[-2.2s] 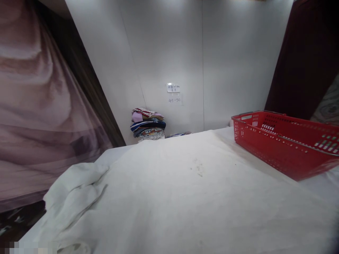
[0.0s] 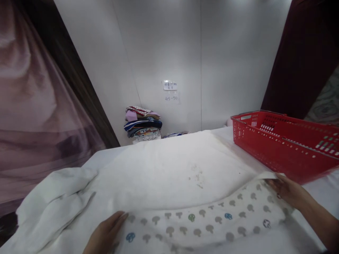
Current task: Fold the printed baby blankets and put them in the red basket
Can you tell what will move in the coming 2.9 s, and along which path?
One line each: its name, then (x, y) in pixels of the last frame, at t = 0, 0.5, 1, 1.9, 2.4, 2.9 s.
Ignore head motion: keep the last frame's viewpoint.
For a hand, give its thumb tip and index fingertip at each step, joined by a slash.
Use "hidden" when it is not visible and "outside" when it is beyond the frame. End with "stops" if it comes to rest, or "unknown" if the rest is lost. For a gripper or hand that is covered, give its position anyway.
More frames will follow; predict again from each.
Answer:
white mushroom-print baby blanket: (183, 198) (178, 189) (174, 183) (167, 186) (171, 204) (185, 195)
left hand: (125, 215)/(126, 222) (134, 179)/(133, 184) (139, 174)/(136, 174) outside/(126, 236) unknown

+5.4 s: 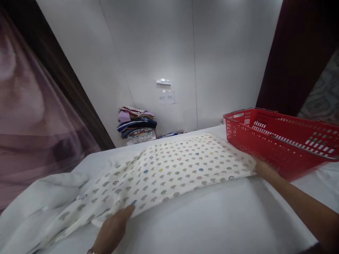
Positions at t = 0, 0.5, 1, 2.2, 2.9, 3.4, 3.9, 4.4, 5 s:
white mushroom-print baby blanket: (162, 173) (166, 182) (170, 191) (181, 183) (182, 182) (182, 180) (182, 177) (181, 179) (181, 181)

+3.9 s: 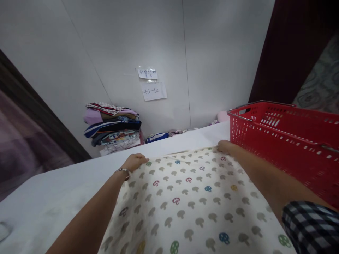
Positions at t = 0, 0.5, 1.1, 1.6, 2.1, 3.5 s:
left hand: (149, 160)/(145, 162) (149, 159)/(148, 163) (158, 160)/(156, 162) (147, 167)/(144, 168) (146, 167)/(145, 166) (146, 168)/(142, 166)

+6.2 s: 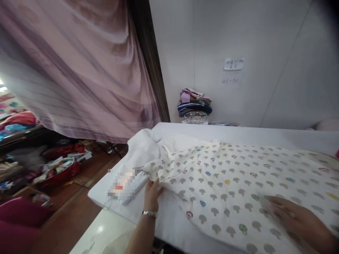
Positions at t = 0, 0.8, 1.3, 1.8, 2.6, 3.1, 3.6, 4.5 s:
white mushroom-print baby blanket: (241, 183) (226, 182) (225, 183) (230, 184) (226, 184) (222, 183) (220, 180) (222, 172)
left hand: (158, 178)/(156, 176) (128, 189)/(121, 187) (157, 168)/(158, 159) (163, 173)/(164, 172) (165, 185)/(166, 182) (163, 146)/(161, 146) (165, 140)/(162, 141) (171, 132)/(168, 132)
right hand: (266, 206)/(262, 201) (189, 163)/(185, 164) (178, 162)/(178, 162) (183, 176)/(182, 177) (183, 180)/(174, 181) (180, 172)/(178, 166) (208, 161)/(209, 163) (207, 148)/(204, 145)

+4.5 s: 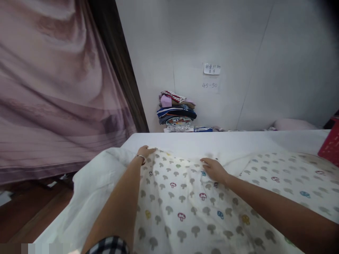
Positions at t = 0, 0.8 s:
white mushroom-print baby blanket: (233, 201) (241, 219)
left hand: (153, 149)/(149, 150) (146, 182)/(144, 181)
right hand: (205, 166)/(200, 161) (173, 179)/(164, 160)

